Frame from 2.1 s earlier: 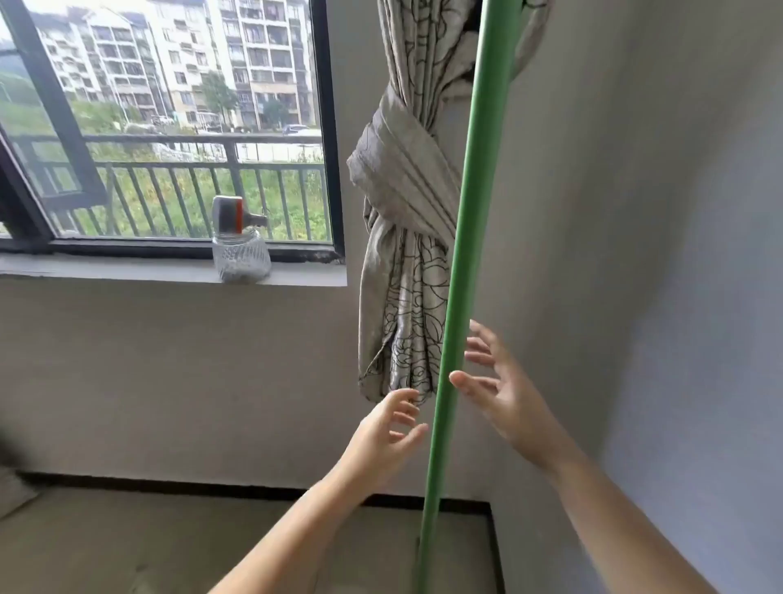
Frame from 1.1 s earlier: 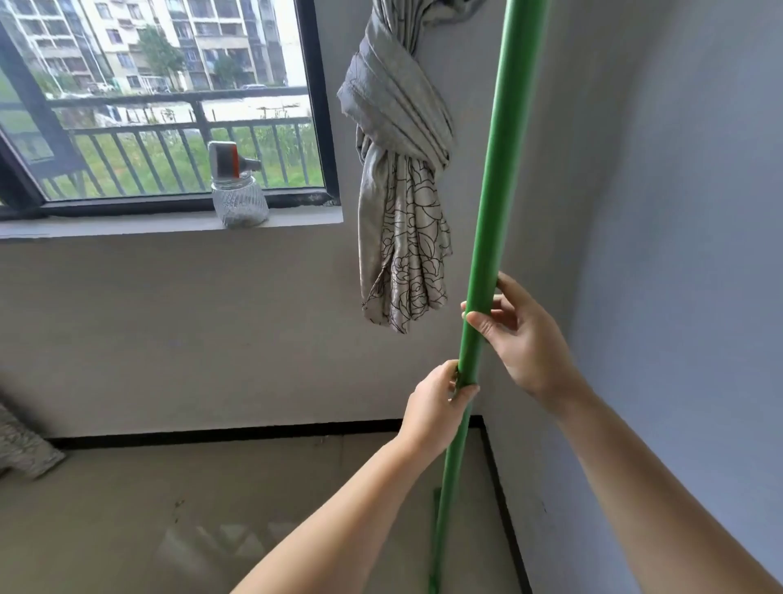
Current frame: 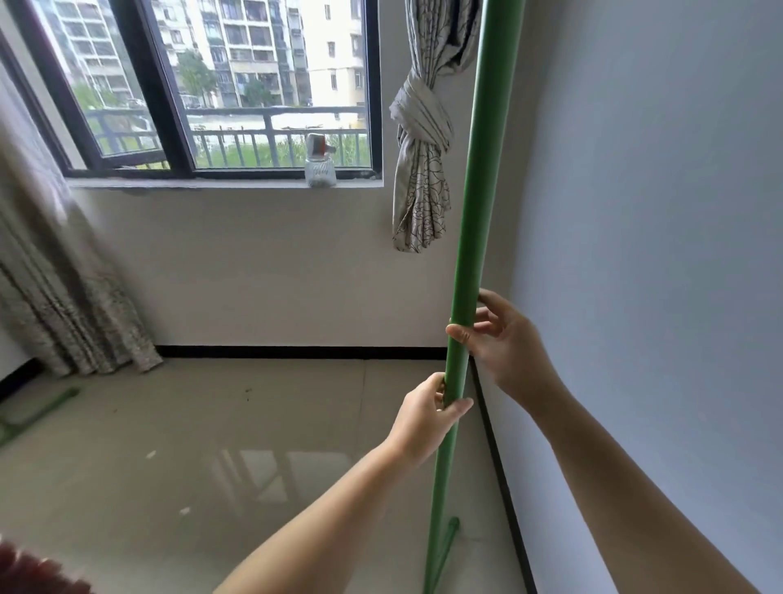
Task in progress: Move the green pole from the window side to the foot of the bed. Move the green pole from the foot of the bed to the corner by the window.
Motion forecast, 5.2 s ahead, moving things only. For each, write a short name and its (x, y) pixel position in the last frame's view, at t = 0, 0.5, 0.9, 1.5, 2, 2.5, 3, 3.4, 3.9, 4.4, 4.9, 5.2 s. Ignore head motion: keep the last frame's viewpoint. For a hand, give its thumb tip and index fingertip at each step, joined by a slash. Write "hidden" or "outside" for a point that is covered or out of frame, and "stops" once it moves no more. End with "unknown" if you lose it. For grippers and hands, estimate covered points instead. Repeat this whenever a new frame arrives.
green pole with T-shaped base: (465, 300) outside hidden hidden hidden hidden hidden hidden hidden hidden hidden hidden
left hand: (469, 399)/(462, 389) outside unknown
right hand: (446, 330)/(451, 301) outside unknown

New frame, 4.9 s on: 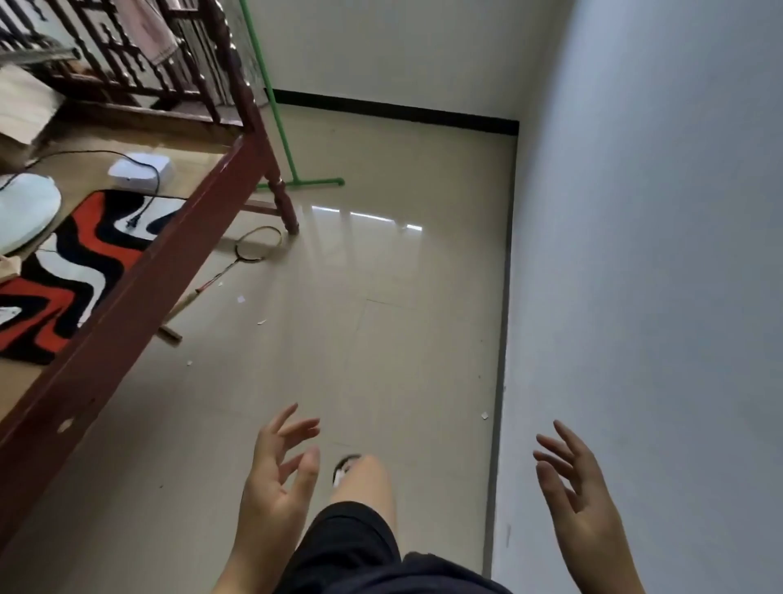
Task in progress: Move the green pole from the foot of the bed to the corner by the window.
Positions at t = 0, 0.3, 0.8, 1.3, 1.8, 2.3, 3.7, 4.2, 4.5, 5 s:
green pole with T-shaped base: (266, 80) (266, 80) (266, 80) (266, 80) (266, 80) (266, 80) outside outside outside outside
left hand: (318, 458)/(308, 407) (321, 233)/(316, 201) (392, 109)/(392, 89) (411, 38)/(406, 33) outside outside outside outside outside outside
right hand: (536, 459)/(550, 425) (490, 241)/(501, 231) (501, 105)/(513, 109) (489, 35)/(491, 27) outside outside outside outside outside outside

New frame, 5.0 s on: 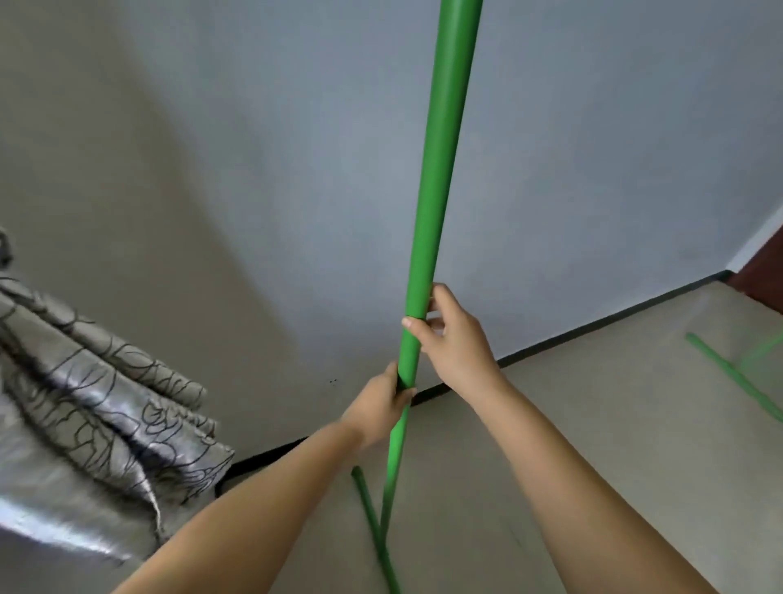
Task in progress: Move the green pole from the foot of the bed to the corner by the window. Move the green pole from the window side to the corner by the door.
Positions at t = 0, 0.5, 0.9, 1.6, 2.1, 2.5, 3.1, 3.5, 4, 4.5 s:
green pole with T-shaped base: (418, 288) (224, 305) (100, 323) (100, 354) (100, 354) (100, 354) hidden hidden hidden hidden
left hand: (412, 388)/(407, 373) (258, 392)/(252, 385) (167, 406)/(158, 384) (199, 460)/(168, 414) outside/(465, 537) (694, 560)/(733, 521) outside outside outside outside
right hand: (402, 318)/(411, 304) (207, 323)/(218, 305) (70, 345)/(95, 325) (302, 475)/(304, 413) outside outside outside outside outside outside

